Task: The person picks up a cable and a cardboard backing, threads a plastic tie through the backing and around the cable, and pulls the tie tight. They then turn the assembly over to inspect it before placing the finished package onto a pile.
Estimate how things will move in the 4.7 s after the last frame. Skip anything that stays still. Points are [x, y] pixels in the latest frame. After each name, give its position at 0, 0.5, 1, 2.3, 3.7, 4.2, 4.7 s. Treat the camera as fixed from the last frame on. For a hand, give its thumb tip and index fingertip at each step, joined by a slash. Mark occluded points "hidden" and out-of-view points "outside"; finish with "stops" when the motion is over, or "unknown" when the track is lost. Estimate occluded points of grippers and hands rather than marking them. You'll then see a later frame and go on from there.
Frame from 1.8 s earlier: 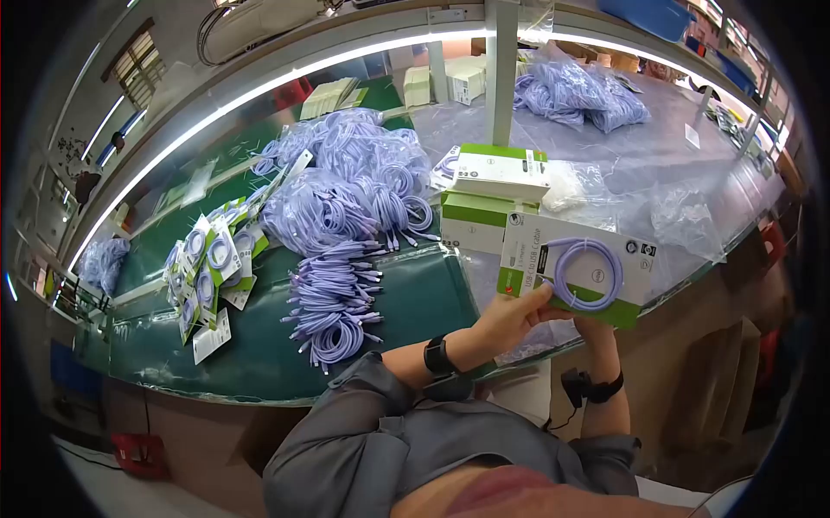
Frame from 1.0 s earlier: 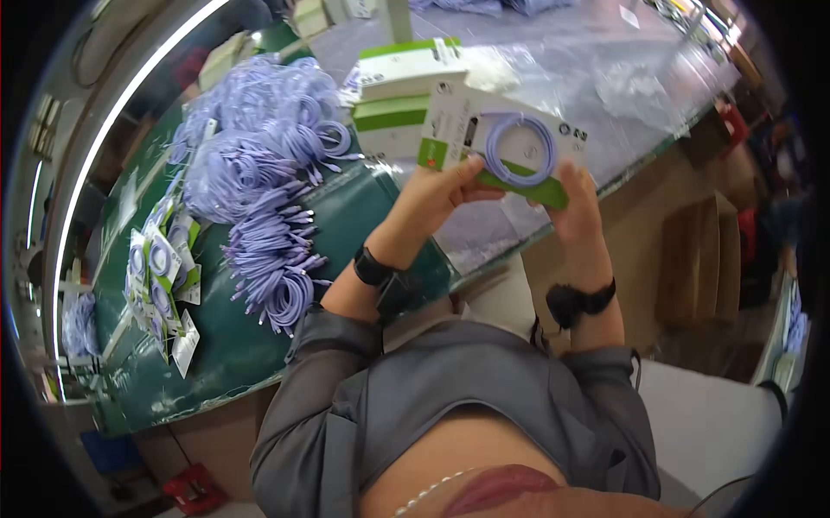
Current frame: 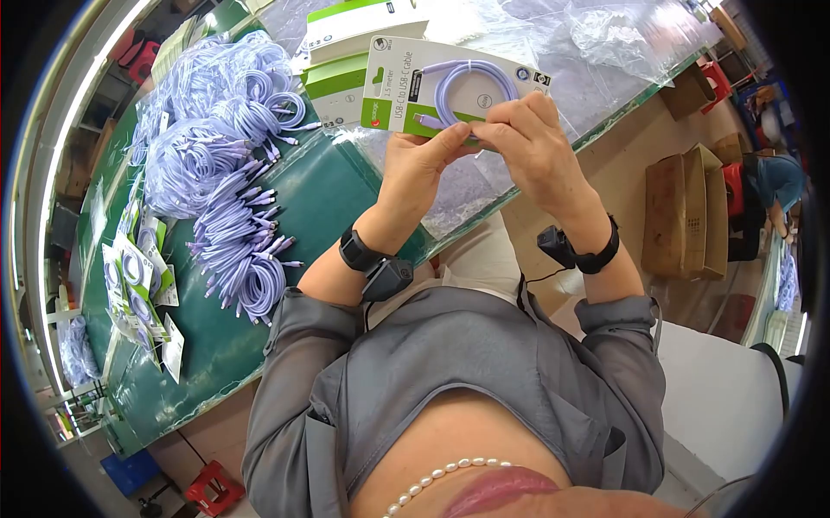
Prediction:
green and white cardboard backing card: [451, 91] [484, 112] [470, 105] [384, 64] [420, 74] [415, 72] [414, 69]
coiled lavender USB-C cable: [475, 97] [500, 119] [497, 126] [387, 63] hidden hidden hidden
left hand: [459, 123]/[466, 111] [476, 140]/[485, 125] [463, 137]/[467, 118] [382, 87]/[379, 70] [405, 109]/[425, 98] [402, 113]/[424, 97] [399, 112]/[420, 98]
right hand: [490, 142]/[481, 129] [478, 153]/[481, 115] [510, 126]/[511, 100] [496, 115]/[498, 111] [509, 140]/[501, 134] [502, 140]/[497, 136] [500, 141]/[497, 138]

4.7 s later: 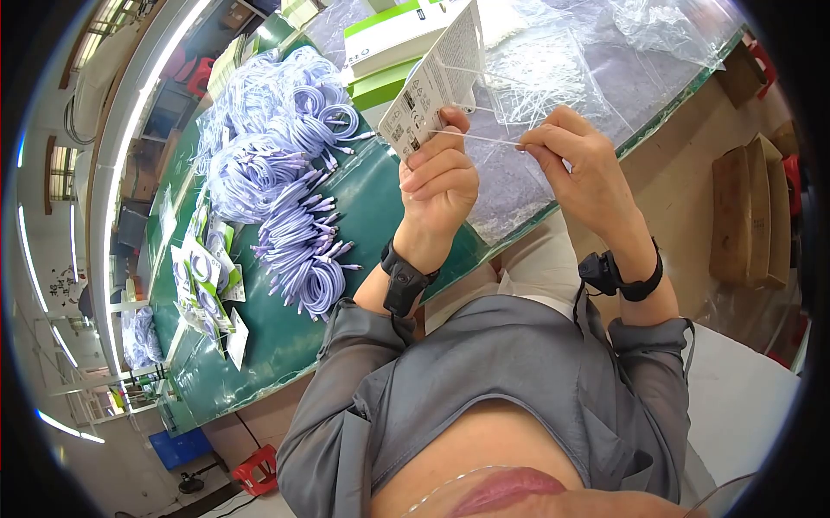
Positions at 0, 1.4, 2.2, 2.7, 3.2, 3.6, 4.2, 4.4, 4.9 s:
green and white cardboard backing card: [434, 80] [588, 143] [616, 236] [609, 256] [615, 258] [609, 211] [489, 74] [471, 73] [489, 71]
white plastic tie: [477, 137] [506, 132] [493, 165] [498, 192] [506, 199] [501, 150] [474, 110] [461, 109] [471, 123]
white plastic tie: hidden hidden hidden hidden hidden hidden [533, 105] [520, 118] [510, 139]
left hand: [427, 125]/[445, 109] [511, 155]/[507, 125] [519, 181]/[527, 164] [525, 200]/[533, 184] [529, 208]/[529, 185] [515, 176]/[516, 154] [505, 138]/[496, 107] [493, 134]/[481, 105] [498, 143]/[479, 125]
right hand: [534, 146]/[529, 143] [541, 161]/[530, 142] [630, 293]/[656, 203] [603, 278]/[613, 203] [584, 246]/[579, 188] [558, 202]/[549, 157] [553, 123]/[560, 114] [547, 131]/[537, 123] [541, 149]/[527, 138]

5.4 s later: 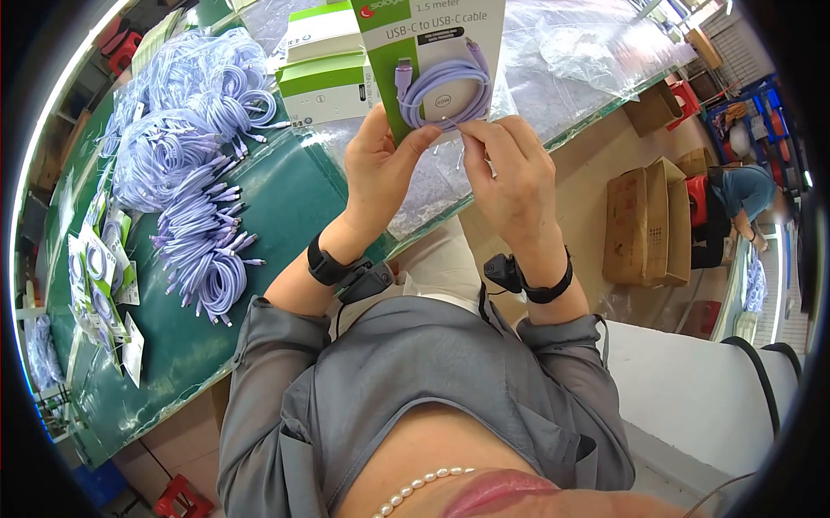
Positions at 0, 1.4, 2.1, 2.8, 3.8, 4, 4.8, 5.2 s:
green and white cardboard backing card: [433, 62] [437, 64] [456, 71] [550, 216] [446, 91] [439, 85] [425, 78] [428, 83]
coiled lavender USB-C cable: [444, 95] [446, 96] [455, 103] hidden [455, 116] [449, 104] [432, 97] [433, 105]
white plastic tie: [451, 126] [453, 128] [454, 131] hidden [459, 155] [455, 141] [438, 129] [436, 133]
left hand: [436, 129]/[421, 106] [432, 130]/[418, 108] [439, 139]/[421, 120] [454, 179]/[465, 159] [431, 137]/[435, 107] [429, 127]/[435, 101] [418, 119]/[419, 98] [418, 119]/[419, 104]
right hand: [474, 140]/[469, 129] [476, 141]/[471, 129] [474, 145]/[471, 132] [482, 168]/[491, 132] [440, 145]/[450, 107] [456, 139]/[464, 109] [458, 117]/[464, 92] [448, 103]/[455, 76]

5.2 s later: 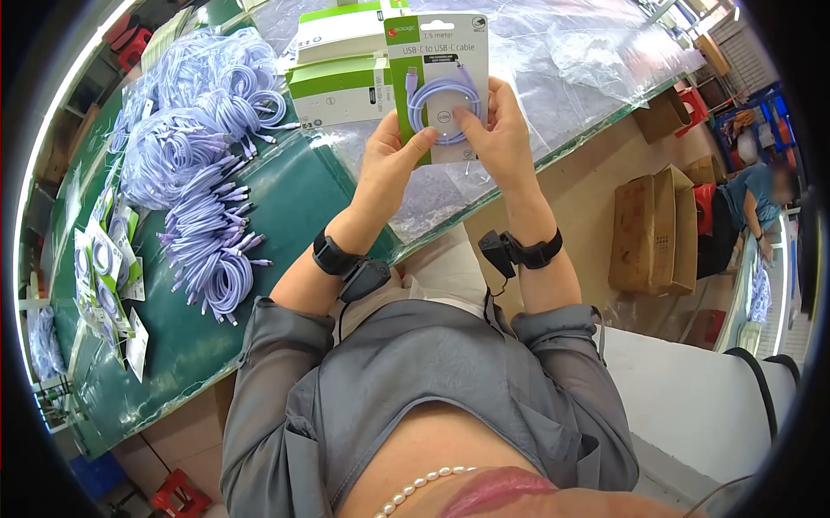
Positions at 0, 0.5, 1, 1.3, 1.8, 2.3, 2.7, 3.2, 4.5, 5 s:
green and white cardboard backing card: [438, 88] [428, 94] [415, 114] [427, 168] [429, 307] [436, 330] [438, 315] [450, 322] [463, 316] [458, 125]
coiled lavender USB-C cable: [444, 110] [436, 117] [419, 136] [431, 164] [444, 290] [448, 323] [440, 310] [433, 320] [462, 302] [465, 153]
white plastic tie: [415, 107] hidden hidden hidden hidden hidden hidden hidden hidden [433, 139]
left hand: [429, 124]/[429, 109] [412, 114]/[413, 112] [438, 130]/[417, 87] [427, 144]/[436, 115] [435, 263]/[430, 256] [446, 306]/[446, 302] [438, 289]/[438, 294] [433, 297]/[437, 301] [430, 231]/[442, 237] [415, 148]/[469, 136]
right hand: [459, 109]/[466, 81] [452, 117]/[470, 74] [433, 142]/[452, 105] [447, 154]/[452, 129] [449, 261]/[450, 254] [457, 308]/[460, 297] [452, 306]/[455, 298] [471, 323]/[455, 317] [497, 315]/[491, 305] [483, 195]/[488, 182]

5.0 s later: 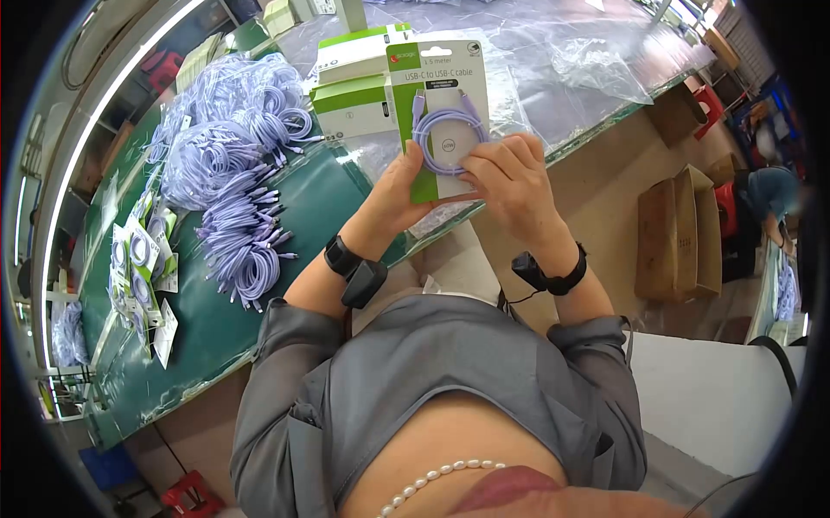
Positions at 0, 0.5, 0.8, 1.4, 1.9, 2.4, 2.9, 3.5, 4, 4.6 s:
green and white cardboard backing card: [441, 119] [450, 130] [450, 135] [463, 146] [473, 167] [463, 158] [454, 148] [442, 157] [440, 146] [447, 159]
coiled lavender USB-C cable: [449, 141] [462, 154] [457, 156] [461, 167] [471, 184] [463, 174] [458, 161] [450, 167] [446, 161] [454, 177]
white plastic tie: [421, 132] hidden hidden hidden hidden [441, 161] [437, 153] [426, 158] [420, 159] hidden
left hand: [403, 137]/[456, 130] [427, 152]/[462, 140] [423, 151]/[454, 141] [462, 185]/[464, 158] [470, 197]/[475, 172] [459, 189]/[467, 165] [455, 177]/[465, 157] [458, 189]/[446, 156] [455, 185]/[442, 149] [438, 170]/[450, 160]
right hand: [470, 177]/[469, 163] [472, 105]/[473, 98] [459, 127]/[467, 104] [461, 146]/[455, 138] [460, 172]/[452, 160] [494, 190]/[482, 178] [486, 187]/[485, 181] [476, 186]/[476, 181] [502, 145]/[515, 124] [470, 167]/[478, 148]

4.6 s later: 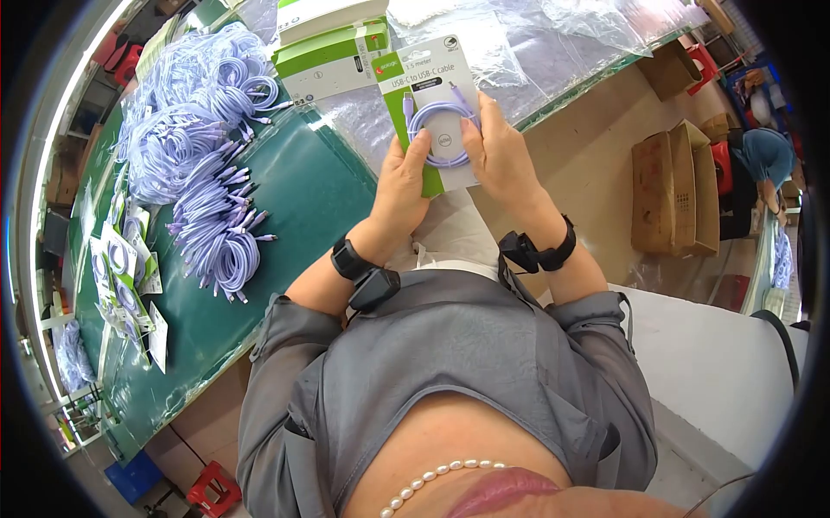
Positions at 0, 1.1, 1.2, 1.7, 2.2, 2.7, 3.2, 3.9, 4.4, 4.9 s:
green and white cardboard backing card: [434, 114] [410, 83] [405, 85] [405, 90] [363, 141] [362, 142] [355, 133] [372, 147] [379, 151] [383, 109]
coiled lavender USB-C cable: [444, 135] [417, 104] [412, 105] [409, 107] [364, 152] [362, 153] [348, 141] hidden hidden [376, 139]
left hand: [424, 127]/[437, 115] [402, 101]/[404, 94] [395, 102]/[399, 96] [378, 89]/[372, 83] [390, 170]/[378, 164] [384, 170]/[374, 166] [362, 160]/[355, 160] [365, 168]/[389, 143] [373, 186]/[400, 154] [406, 160]/[334, 103]
right hand: [462, 122]/[470, 100] [429, 43]/[413, 50] [418, 48]/[402, 57] [420, 55]/[404, 59] [397, 93]/[401, 84] [385, 143]/[382, 135] [417, 112]/[416, 109] [374, 144]/[374, 143] [386, 158]/[390, 154] [395, 143]/[398, 132]

